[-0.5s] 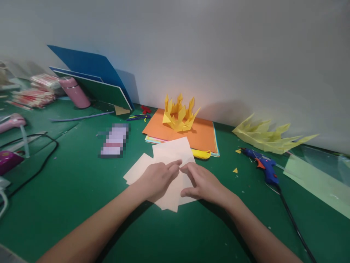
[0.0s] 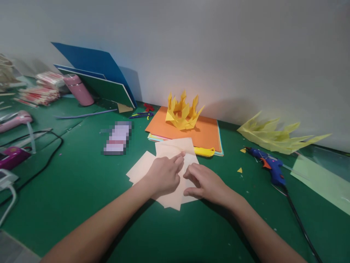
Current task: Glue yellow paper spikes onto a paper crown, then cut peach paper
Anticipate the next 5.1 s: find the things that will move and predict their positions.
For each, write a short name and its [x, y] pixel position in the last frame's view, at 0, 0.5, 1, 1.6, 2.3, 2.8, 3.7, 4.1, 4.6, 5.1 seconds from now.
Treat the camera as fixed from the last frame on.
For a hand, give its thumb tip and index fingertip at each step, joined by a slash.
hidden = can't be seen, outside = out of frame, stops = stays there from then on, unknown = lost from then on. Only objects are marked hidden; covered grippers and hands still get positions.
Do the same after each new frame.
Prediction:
yellow utility knife: [203, 152] [203, 152] [201, 152] [200, 150] [201, 165] [203, 167] [197, 172] [198, 172] [199, 171] [194, 168]
small folded peach paper: [171, 168] [174, 170] [174, 170] [173, 169] [161, 170] stops
large peach paper sheet: [187, 158] [187, 158] [187, 158] [191, 171] [175, 156] stops
stack of peach paper pieces: [145, 173] [145, 173] [145, 173] [145, 173] [142, 181] stops
left hand: [177, 173]/[181, 164] [174, 173]/[181, 167] [172, 171]/[178, 167] [173, 172]/[171, 161] [166, 162]/[170, 162] [164, 165]/[171, 162] [165, 168]/[174, 163] [166, 169]/[174, 161] [166, 169]/[174, 160] [166, 169]/[172, 157]
right hand: [182, 193]/[187, 181] [191, 167]/[190, 162] [206, 157]/[198, 146] [210, 161]/[202, 149] [208, 166]/[199, 160] [212, 167]/[202, 163] [198, 173]/[189, 167] [198, 173]/[190, 167] [200, 171]/[192, 165] [195, 168]/[188, 162]

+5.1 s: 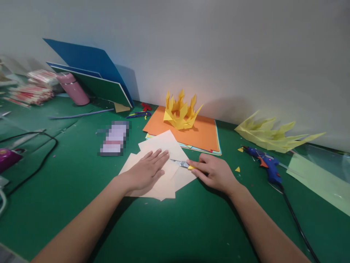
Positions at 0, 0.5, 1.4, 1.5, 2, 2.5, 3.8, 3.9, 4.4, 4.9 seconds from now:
yellow utility knife: [192, 168] [188, 166] [189, 169] [189, 169] [190, 168] [185, 164] [196, 144] [196, 143] [204, 147] [204, 147]
small folded peach paper: [161, 172] [160, 173] [166, 177] [166, 178] [165, 179] [164, 179] [165, 176] [164, 176] [162, 178] [161, 179]
large peach paper sheet: [174, 156] [174, 156] [174, 156] [174, 156] [174, 156] [174, 156] [174, 156] [174, 156] [181, 169] [179, 162]
left hand: [164, 170]/[170, 157] [164, 170]/[164, 154] [169, 177]/[162, 155] [169, 177]/[162, 155] [169, 177]/[161, 155] [169, 177]/[161, 154] [168, 177]/[172, 159] [168, 177]/[171, 159] [167, 179]/[162, 166] [166, 178]/[164, 163]
right hand: [193, 168]/[187, 162] [189, 168]/[183, 161] [190, 170]/[184, 163] [190, 170]/[184, 164] [192, 168]/[186, 162] [186, 165]/[181, 159] [197, 145]/[195, 136] [195, 146]/[192, 140] [184, 154]/[182, 142] [190, 149]/[187, 153]

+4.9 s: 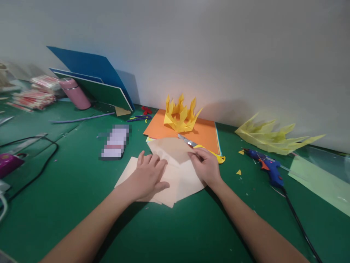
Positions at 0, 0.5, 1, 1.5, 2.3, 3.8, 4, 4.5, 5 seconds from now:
small folded peach paper: [162, 183] [163, 196] stops
large peach paper sheet: [180, 167] [192, 136] [175, 176] [166, 160] [177, 152] [183, 158] stops
left hand: [167, 182]/[165, 167] [151, 145]/[161, 146] [156, 155]/[156, 146] [157, 155]/[157, 143] [165, 153]/[161, 157] [172, 160]/[168, 162] [172, 160]/[168, 162] [171, 161]/[168, 162] [167, 162]/[163, 160]
right hand: [191, 152]/[188, 157] [201, 150]/[197, 150] [185, 163]/[183, 167] [185, 162]/[185, 166] [195, 158]/[188, 144] [182, 163]/[179, 157] stops

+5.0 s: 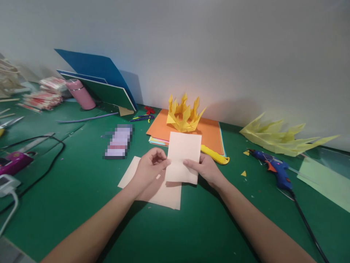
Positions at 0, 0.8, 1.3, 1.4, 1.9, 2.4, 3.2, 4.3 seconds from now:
large peach paper sheet: [183, 158] [170, 165] stops
left hand: [170, 161]/[165, 160] [158, 166]/[164, 167] [158, 168]/[165, 171] [158, 168]/[164, 171] [157, 168]/[164, 171] stops
right hand: [183, 161]/[182, 158] [175, 173]/[168, 172] [172, 176]/[162, 178] [173, 176]/[163, 180] [171, 178]/[161, 181] [172, 177]/[162, 182] [174, 175]/[164, 179] [174, 176]/[164, 176]

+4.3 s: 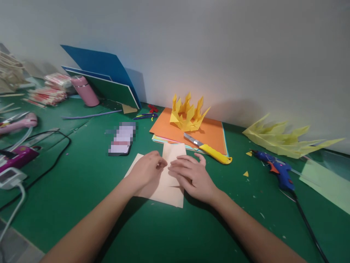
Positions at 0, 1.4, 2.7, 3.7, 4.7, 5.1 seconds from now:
right hand: [178, 174]/[168, 173] [177, 186]/[167, 179] stops

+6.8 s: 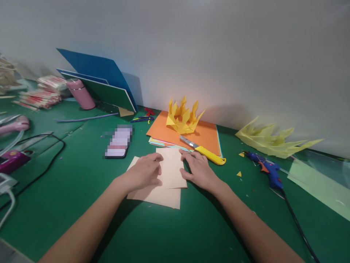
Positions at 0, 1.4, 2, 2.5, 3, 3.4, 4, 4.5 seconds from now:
yellow utility knife: [205, 151] [202, 153] [205, 175] [204, 187] [205, 184] [207, 187] [215, 187] [216, 181]
left hand: [159, 183]/[159, 177] [166, 206]/[172, 175] [169, 185]/[170, 172] [169, 175]/[173, 172] [170, 171]/[169, 177] [172, 172]/[170, 175] [173, 194]/[171, 174] [173, 186]/[175, 174]
right hand: [182, 168]/[179, 160] [207, 160]/[202, 148] [214, 182]/[201, 170] [216, 190]/[199, 182] [216, 188]/[200, 180] [219, 188]/[202, 182] [219, 171]/[214, 170] [211, 189]/[207, 178]

